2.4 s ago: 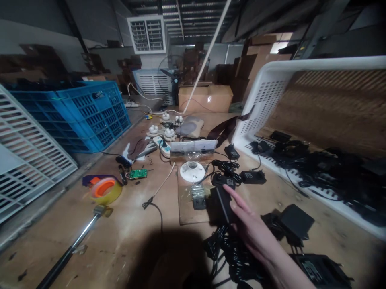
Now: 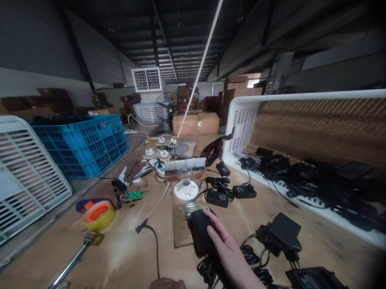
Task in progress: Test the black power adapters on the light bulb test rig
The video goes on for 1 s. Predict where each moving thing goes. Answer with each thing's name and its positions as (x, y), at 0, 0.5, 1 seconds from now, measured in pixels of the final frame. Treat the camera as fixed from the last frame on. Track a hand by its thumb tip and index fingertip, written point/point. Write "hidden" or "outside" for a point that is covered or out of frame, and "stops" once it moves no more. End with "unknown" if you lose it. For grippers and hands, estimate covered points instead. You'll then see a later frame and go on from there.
black power adapter: (202, 231) (246, 215) (246, 221)
right hand: (209, 224)/(202, 211) (243, 224)/(238, 208) outside/(215, 250)

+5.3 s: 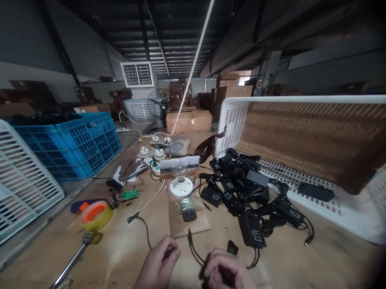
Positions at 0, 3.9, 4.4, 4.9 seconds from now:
black power adapter: (252, 229) (193, 219) (255, 223) (303, 287)
black test lead cable: (148, 235) hidden hidden (158, 243)

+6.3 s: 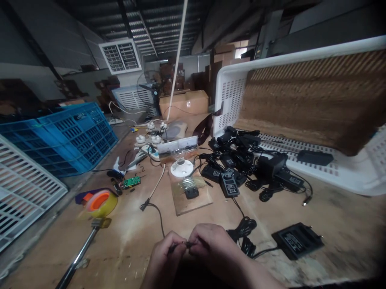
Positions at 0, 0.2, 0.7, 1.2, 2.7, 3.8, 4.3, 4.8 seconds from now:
black power adapter: (229, 184) (229, 184) (228, 187) (202, 195) (196, 192) (197, 192) (267, 187) (286, 208)
left hand: (184, 242)/(185, 252) (187, 248)/(188, 258) (190, 251)/(189, 266) (194, 257)/(193, 245) (193, 253)/(192, 244) (194, 252)/(193, 243) unknown
right hand: (196, 247)/(190, 250) (195, 255)/(193, 264) (241, 181)/(226, 175) (199, 198)/(206, 176) (192, 200)/(196, 181) (191, 200)/(196, 181) (267, 189)/(261, 181) (245, 154)/(244, 158)

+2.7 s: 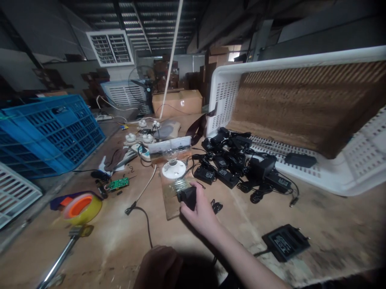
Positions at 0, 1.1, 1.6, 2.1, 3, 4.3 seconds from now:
black power adapter: (188, 197) (189, 197) (259, 191) (284, 218) stops
black power adapter: hidden hidden hidden (228, 175) (243, 191) (238, 195)
right hand: (183, 204)/(188, 184) (183, 204)/(188, 183) (258, 191)/(252, 183) (238, 157)/(237, 160) (207, 212)/(208, 217) (231, 197)/(235, 194)

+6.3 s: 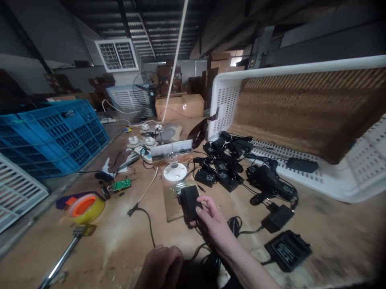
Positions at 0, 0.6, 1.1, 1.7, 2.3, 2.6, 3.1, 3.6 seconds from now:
black power adapter: (191, 202) (191, 203) (239, 204) stops
black power adapter: (228, 181) (228, 181) (228, 181) (228, 181) (228, 181) (228, 181) (228, 181) (226, 194)
black test lead cable: (150, 225) (151, 225) (151, 226) (150, 227) (143, 220) (142, 222) (153, 224) (149, 228)
right hand: (196, 206)/(198, 202) (197, 207)/(198, 203) (268, 203)/(259, 198) (221, 206)/(211, 206) (177, 227)/(174, 230) (179, 252)/(181, 265) (192, 262)/(193, 272) (235, 190)/(233, 179)

